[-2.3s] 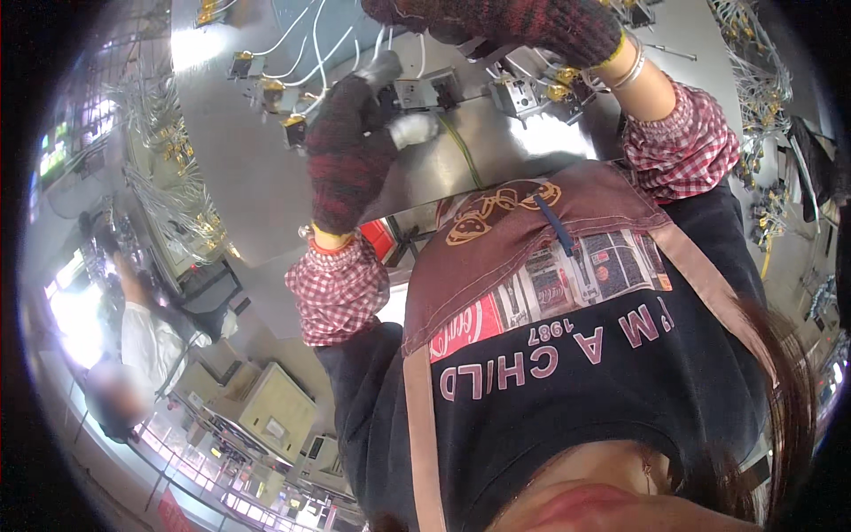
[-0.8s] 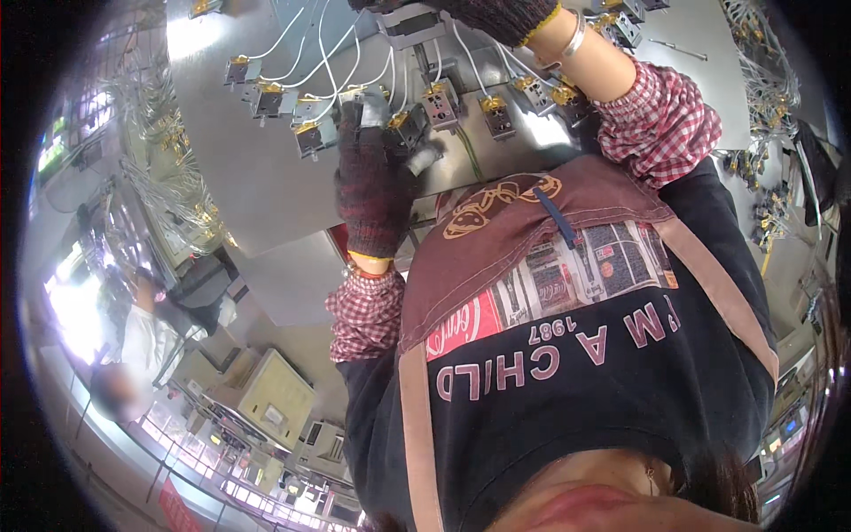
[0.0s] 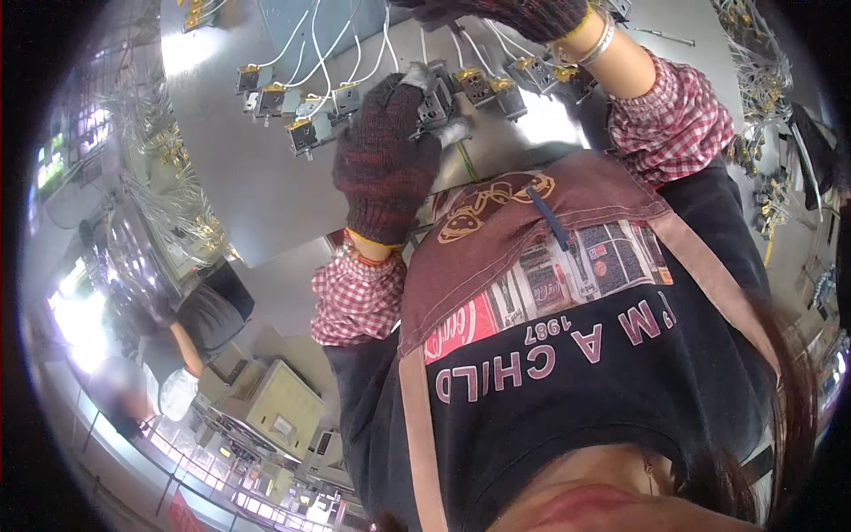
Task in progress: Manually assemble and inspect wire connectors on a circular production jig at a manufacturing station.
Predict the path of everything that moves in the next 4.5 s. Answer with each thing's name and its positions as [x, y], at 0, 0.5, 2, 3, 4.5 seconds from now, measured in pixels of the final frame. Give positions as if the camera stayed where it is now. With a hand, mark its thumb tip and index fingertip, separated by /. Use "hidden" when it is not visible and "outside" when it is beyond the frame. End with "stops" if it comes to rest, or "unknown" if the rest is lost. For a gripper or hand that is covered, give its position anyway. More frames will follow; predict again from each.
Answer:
yellow and black power screwdriver: [436, 11] [384, 25] [442, 26] [399, 18] [393, 22]
metal thermostat with white lead: [432, 104] [455, 98] [479, 92] stops
metal thermostat with white lead: hidden hidden [401, 126] [447, 102] [444, 109]
left hand: [465, 132]/[421, 76] [486, 125]/[434, 75] [434, 147]/[382, 97] [483, 132]/[426, 74] [470, 134]/[428, 92]

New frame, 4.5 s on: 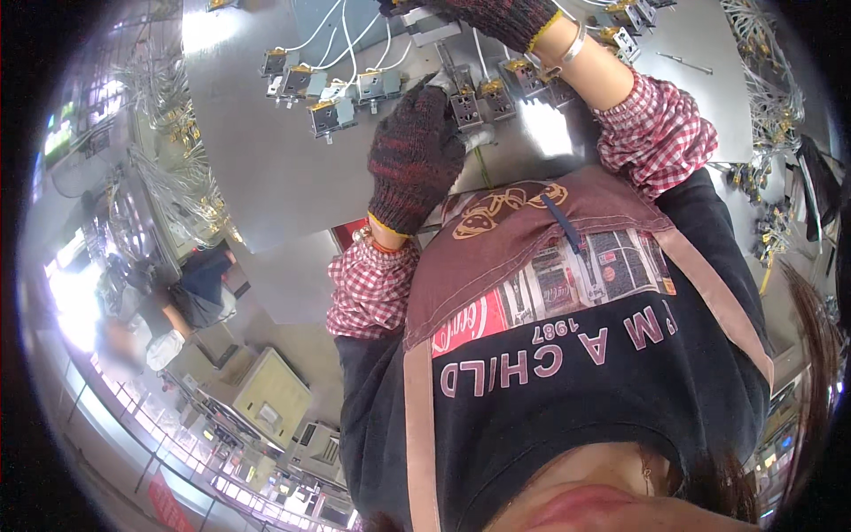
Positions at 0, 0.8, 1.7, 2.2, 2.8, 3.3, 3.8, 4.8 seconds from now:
yellow and black power screwdriver: [423, 19] [446, 17] [445, 13] [415, 17] [438, 8] [608, 54] [631, 29] outside
metal thermostat with white lead: [464, 109] [536, 81] stops
metal thermostat with white lead: [332, 116] [334, 113] [461, 102] [467, 104] [462, 104] [507, 86] [510, 109] [510, 109]
metal thermostat with white lead: [303, 82] [303, 82] [303, 82] [303, 82] [303, 82] [303, 82] [392, 74] [457, 97]
left hand: [487, 136]/[449, 91] [345, 134]/[305, 86] [495, 129]/[452, 73] [493, 138]/[449, 85] [496, 136]/[443, 78] [510, 132]/[481, 81] [432, 92]/[397, 40] [481, 131]/[436, 76]
right hand: outside outside outside outside outside [576, 68]/[569, 12] [595, 47]/[600, 25] unknown

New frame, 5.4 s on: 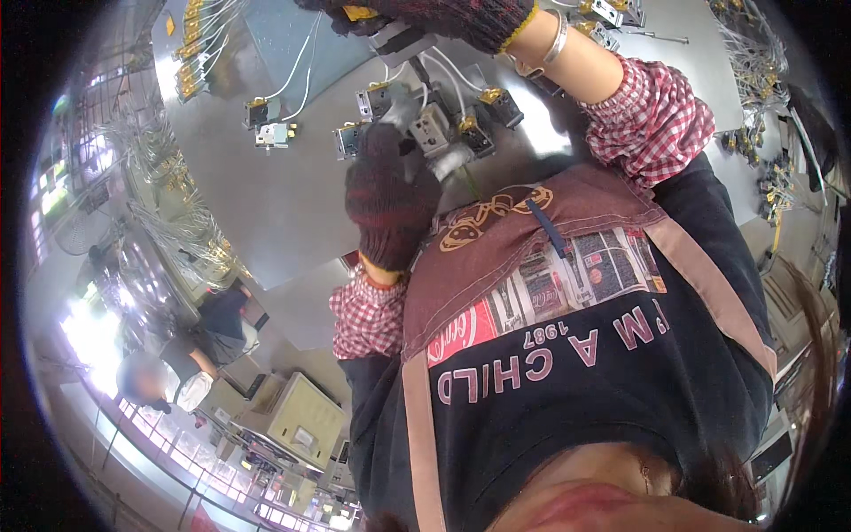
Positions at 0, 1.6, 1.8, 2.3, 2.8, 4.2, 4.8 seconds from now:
yellow and black power screwdriver: [379, 23] [382, 29] [377, 19] [374, 46] [373, 37] [367, 47] [388, 42]
metal thermostat with white lead: [431, 132] [486, 99] stops
metal thermostat with white lead: [374, 102] [416, 114] [429, 123] [439, 122] [442, 124] [462, 89] [462, 89]
metal thermostat with white lead: [350, 141] [350, 141] [350, 141] [350, 141] [350, 141] [441, 120] [440, 123]
left hand: [469, 152]/[414, 106] [440, 139]/[394, 80] [452, 144]/[415, 90] [473, 145]/[420, 96] [472, 146]/[417, 102] [481, 138]/[431, 105] [480, 143]/[426, 101]
right hand: outside [352, 37]/outside [331, 29]/outside [289, 15]/outside [296, 18]/[333, 18] outside [300, 13]/[326, 16]

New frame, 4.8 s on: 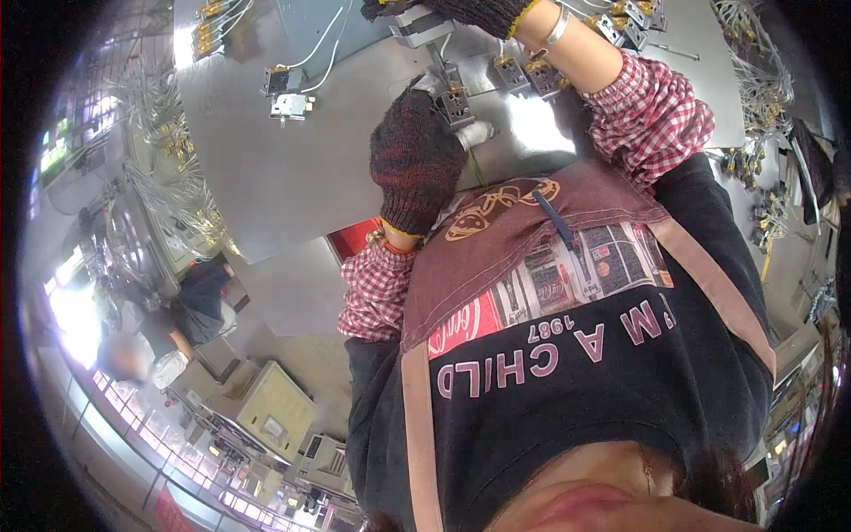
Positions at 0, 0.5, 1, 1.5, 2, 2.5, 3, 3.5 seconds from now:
yellow and black power screwdriver: [415, 19] [416, 14] [434, 6] [451, 1] [420, 15] [406, 22] [412, 20] [404, 22]
metal thermostat with white lead: [455, 105] [484, 108] stops
metal thermostat with white lead: [283, 81] [278, 88] [341, 100] [453, 96] [453, 106] [447, 105] [457, 106] [449, 107]
metal thermostat with white lead: [290, 105] [287, 112] [355, 98] [353, 125] stops
left hand: [490, 133]/[441, 86] [312, 115]/[269, 108] [387, 117]/[343, 70] [489, 130]/[432, 75] [479, 124]/[438, 102] [477, 131]/[424, 77] [489, 135]/[443, 87] [475, 136]/[431, 100]

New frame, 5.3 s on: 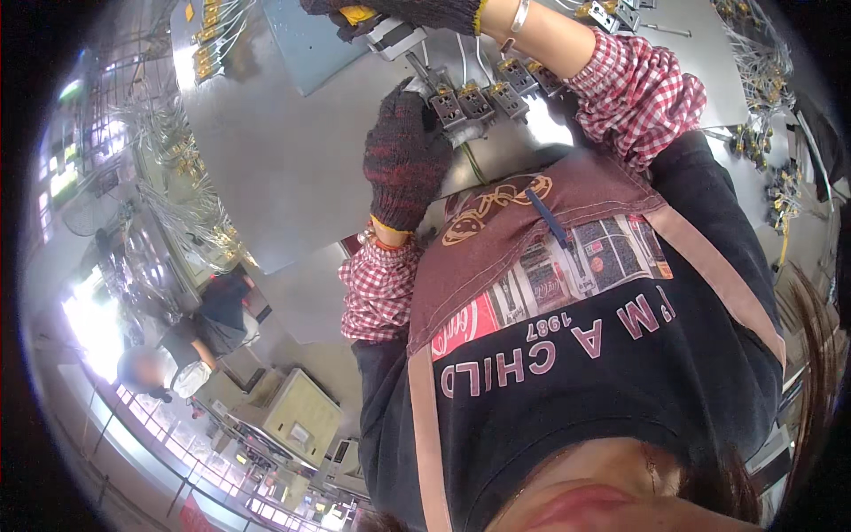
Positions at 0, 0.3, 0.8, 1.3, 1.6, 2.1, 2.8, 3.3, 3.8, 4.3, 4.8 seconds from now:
yellow and black power screwdriver: [379, 27] [390, 0] [626, 182] [568, 112] [564, 122] [561, 126] hidden hidden hidden hidden hidden
flat metal adjusting tool: hidden hidden hidden [709, 142] [709, 142] [709, 142] [689, 154] [644, 117] outside outside outside
metal thermostat with white lead: [447, 108] [427, 103] hidden hidden hidden hidden hidden hidden hidden hidden hidden
left hand: [481, 135]/[427, 95] [470, 126]/[411, 87] [369, 88]/[349, 61] outside/[221, 0] [171, 67]/[169, 50] [164, 82]/[157, 58] [233, 18]/[220, 15] [277, 15]/[262, 15] [285, 44]/[274, 40] outside outside
right hand: [303, 17]/[322, 7] outside [623, 195]/[626, 171] [563, 112]/[579, 98] [559, 124]/[573, 108] [558, 125]/[567, 123] [669, 148]/[681, 141] [636, 144]/[641, 124] [515, 7]/outside outside outside

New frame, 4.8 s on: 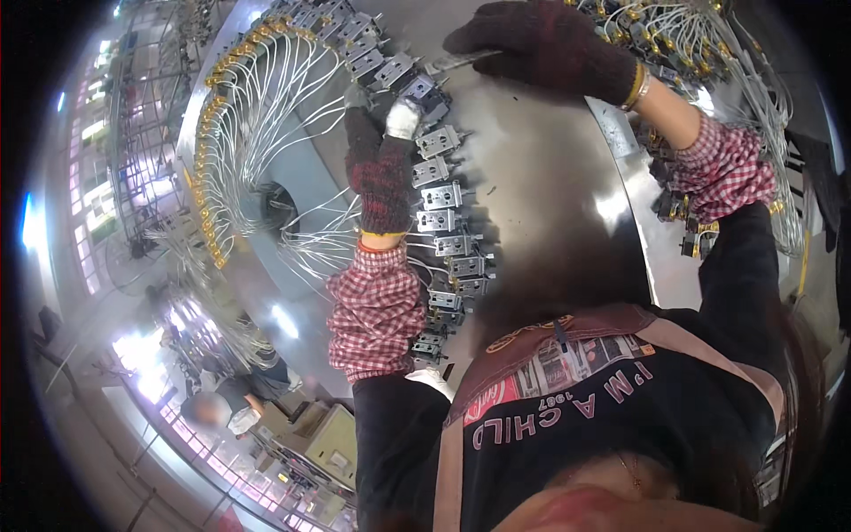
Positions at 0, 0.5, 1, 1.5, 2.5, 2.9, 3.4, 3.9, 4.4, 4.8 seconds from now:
flat metal adjusting tool: [459, 61] [462, 74] [452, 102] [464, 98] [475, 190] [469, 189] [477, 205] [486, 222] [492, 202] [505, 200]
metal thermostat with white lead: [383, 106] [383, 109] [396, 130] [409, 126] [407, 104] [399, 101] hidden hidden hidden hidden
left hand: [407, 103]/[371, 85] [402, 103]/[363, 85] [411, 142]/[384, 122] [408, 140]/[391, 107] [391, 118]/[379, 98] [400, 106]/[393, 85] [401, 95]/[401, 74] [391, 81]/[390, 62] [382, 57]/[384, 42] [386, 27]/[380, 15]
right hand: [488, 63]/[463, 42] [497, 72]/[487, 63] [480, 104]/[456, 85] [486, 94]/[481, 81] [508, 167]/[494, 150] [507, 180]/[484, 159] [507, 187]/[495, 169] [513, 205]/[503, 186] [517, 191]/[508, 172] [527, 176]/[512, 155]

